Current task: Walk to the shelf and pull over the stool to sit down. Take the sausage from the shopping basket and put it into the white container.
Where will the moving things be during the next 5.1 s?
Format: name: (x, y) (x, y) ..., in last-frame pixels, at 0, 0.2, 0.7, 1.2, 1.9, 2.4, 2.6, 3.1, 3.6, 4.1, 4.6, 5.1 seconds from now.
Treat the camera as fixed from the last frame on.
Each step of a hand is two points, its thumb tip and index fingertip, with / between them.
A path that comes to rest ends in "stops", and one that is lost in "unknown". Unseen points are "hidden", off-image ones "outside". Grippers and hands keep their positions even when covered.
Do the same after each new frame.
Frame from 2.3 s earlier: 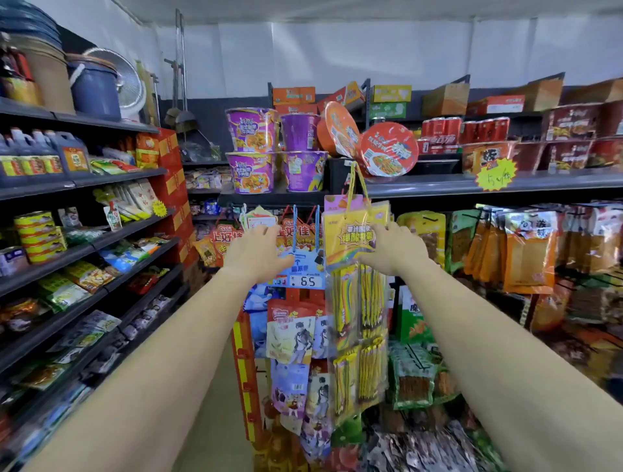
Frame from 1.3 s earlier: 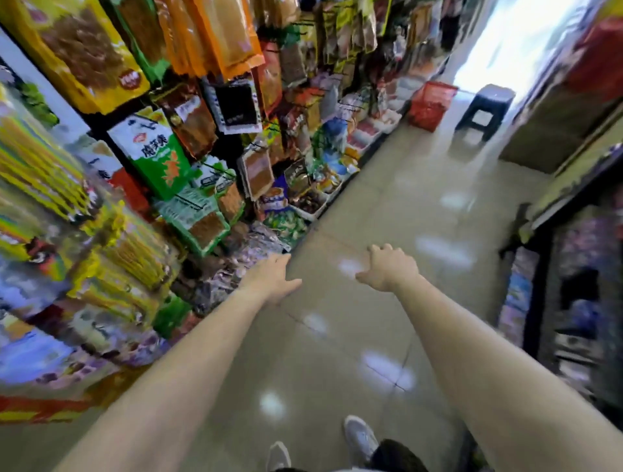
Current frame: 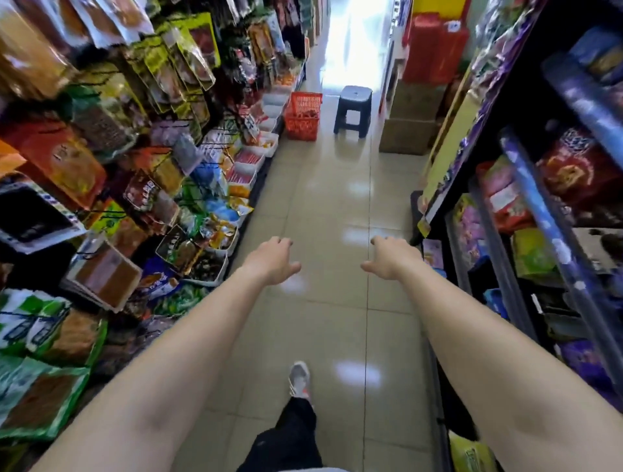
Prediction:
left hand: (299, 263)/(289, 242) (291, 211)/(282, 198) (310, 129)/(303, 121) (328, 80)/(320, 79) (336, 36)/(331, 37) (337, 16)/(331, 18) (334, 11)/(328, 16) (311, 2)/(305, 6) (292, 3)/(286, 8) (289, 21)/(282, 28) (296, 87)/(292, 93) (304, 99)/(299, 103)
right hand: (362, 263)/(376, 246) (346, 207)/(358, 194) (352, 132)/(362, 127) (362, 81)/(369, 79) (362, 35)/(367, 34) (365, 15)/(369, 16) (358, 11)/(362, 12) outside outside (292, 15)/(290, 18) (300, 85)/(296, 88) (307, 93)/(303, 96)

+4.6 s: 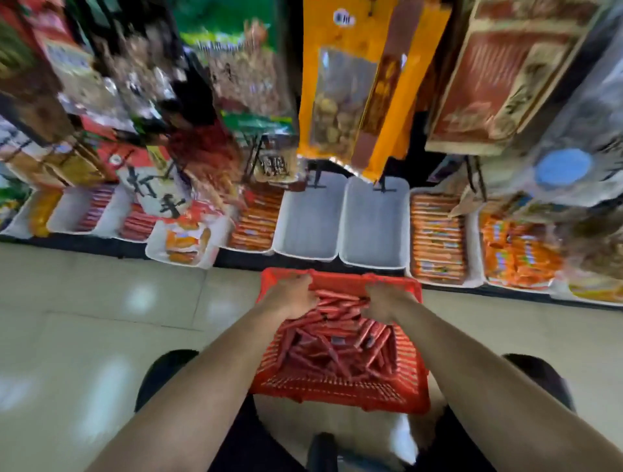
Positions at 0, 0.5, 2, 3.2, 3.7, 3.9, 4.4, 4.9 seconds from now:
bunch of thin red sausages: hidden hidden (312, 308) (305, 308) (303, 288) (306, 267) (306, 230) (354, 227)
bunch of thin red sausages: hidden hidden (347, 311) (340, 310) (359, 291) (364, 263) (361, 239) (371, 260)
left hand: (320, 300)/(308, 286) (319, 333)/(309, 316) (313, 322)/(307, 304) (307, 326)/(301, 316) (306, 313)/(300, 303) (308, 293)/(301, 277) (307, 250)/(300, 239) (350, 246)/(345, 231)
right hand: (358, 313)/(369, 296) (364, 342)/(369, 328) (345, 324)/(351, 306) (340, 326)/(345, 320) (350, 306)/(356, 293) (363, 281)/(367, 267) (367, 251)/(365, 239) (399, 235)/(394, 232)

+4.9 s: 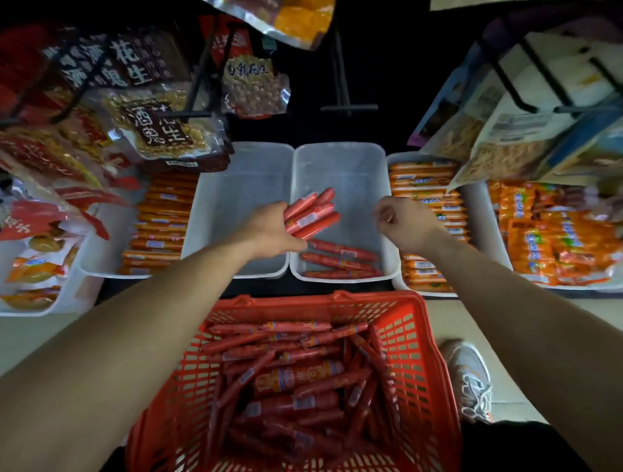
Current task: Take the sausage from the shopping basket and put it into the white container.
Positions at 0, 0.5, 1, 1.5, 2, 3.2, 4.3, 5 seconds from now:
bunch of thin red sausages: (310, 216) (355, 234) (354, 242) (338, 239) stops
thick red sausage: (290, 404) (290, 404) (290, 404) (290, 404) (290, 404) (265, 402) (231, 230) (249, 228)
thick red sausage: (297, 376) (297, 376) (297, 376) (297, 376) (297, 376) (330, 372) (269, 222) (273, 231)
left hand: (306, 248)/(296, 225) (340, 258)/(345, 220) (349, 252)/(354, 226) (297, 304)/(297, 295) (246, 407)/(241, 382) (254, 429)/(246, 405) (200, 253)/(197, 240) (210, 353)/(212, 338)
right hand: (383, 222)/(373, 219) (389, 244)/(396, 222) (392, 241)/(398, 222) (372, 281)/(377, 255) (310, 383)/(320, 362) (331, 397)/(348, 379) (262, 243)/(280, 230) (316, 326)/(314, 312)

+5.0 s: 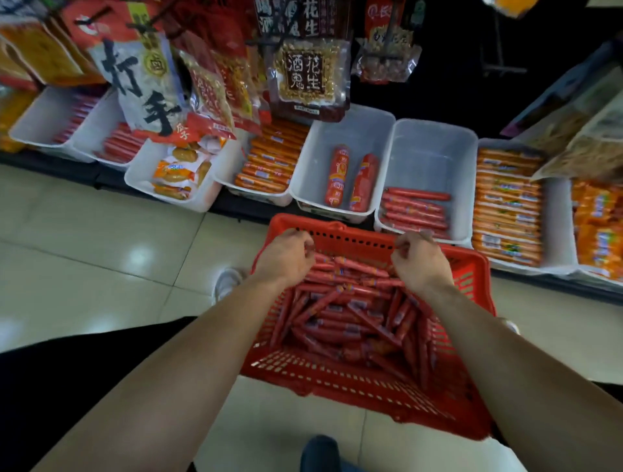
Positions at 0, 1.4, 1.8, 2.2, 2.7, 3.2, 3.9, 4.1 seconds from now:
bunch of thin red sausages: (326, 265) (332, 279) (334, 281) (332, 284) (325, 275) (339, 290) (330, 230) (336, 206)
bunch of thin red sausages: hidden (369, 300) (375, 293) (363, 300) (361, 307) (378, 289) (426, 220) (427, 191)
left hand: (310, 254)/(310, 246) (325, 298)/(319, 264) (334, 301)/(323, 264) (331, 308)/(318, 282) (331, 298)/(322, 272) (331, 309)/(324, 287) (326, 266)/(321, 246) (335, 236)/(330, 220)
right hand: (397, 254)/(395, 245) (386, 314)/(385, 283) (380, 299)/(376, 286) (368, 319)/(366, 289) (364, 319)/(366, 305) (377, 308)/(383, 292) (426, 249)/(428, 217) (433, 214)/(434, 190)

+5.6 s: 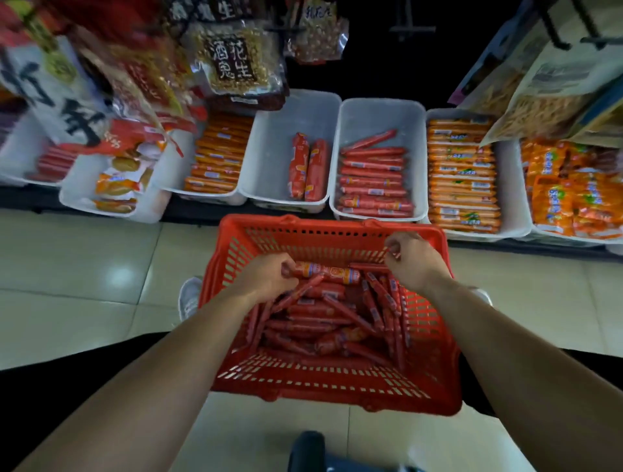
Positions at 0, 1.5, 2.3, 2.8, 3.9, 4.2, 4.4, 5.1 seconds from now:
thick red sausage: (316, 290) (307, 297) (260, 184) (281, 169) (266, 162) stops
thick red sausage: (326, 272) (343, 283) (342, 196) (300, 157) (281, 171) stops
thick red sausage: hidden hidden (318, 297) (318, 297) (318, 297) (318, 297) (315, 297) (332, 286)
left hand: (297, 284)/(293, 273) (300, 302)/(287, 286) (251, 197)/(235, 199) (256, 177)/(247, 167) (287, 304)/(282, 291) (297, 316)/(298, 303) (296, 317)/(297, 304) (304, 342)/(298, 314)
right hand: (389, 257)/(385, 246) (349, 296)/(359, 294) (345, 213)/(362, 193) (301, 168)/(316, 160) (343, 283)/(348, 279) (336, 299)/(333, 280) (333, 308)/(328, 285) (341, 299)/(351, 280)

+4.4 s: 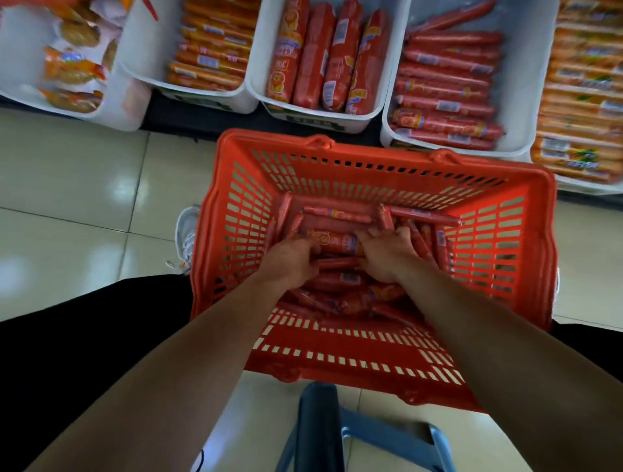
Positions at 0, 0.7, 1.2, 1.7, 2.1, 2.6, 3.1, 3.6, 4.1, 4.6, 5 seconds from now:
thick red sausage: (333, 279) (335, 279) (321, 260) (302, 188) (303, 39) (296, 37) (295, 51) stops
thick red sausage: (341, 243) (365, 233) (379, 241) (397, 203) (405, 72) (342, 25) (329, 57) stops
bunch of thin red sausages: hidden hidden hidden hidden hidden hidden (277, 261) (295, 238) (304, 245) (325, 232) (318, 231)
bunch of thin red sausages: hidden hidden hidden hidden hidden hidden (397, 251) (397, 251) (387, 241) (366, 232) (360, 235)
left hand: (317, 267)/(319, 250) (324, 295)/(318, 261) (314, 278)/(301, 248) (293, 232)/(275, 195) (303, 79)/(279, 53) (283, 67)/(270, 52) (278, 158)/(278, 146) (311, 265)/(296, 225) (305, 262)/(296, 246) (327, 251)/(329, 230) (316, 240)/(318, 220)
right hand: (361, 259)/(356, 229) (376, 251)/(389, 228) (388, 266)/(404, 234) (407, 249)/(421, 226) (402, 113)/(419, 92) (333, 55)/(350, 21) (392, 135)/(394, 112) (395, 253)/(444, 232) (374, 260)/(426, 226) (349, 250)/(390, 230) (345, 226)/(377, 227)

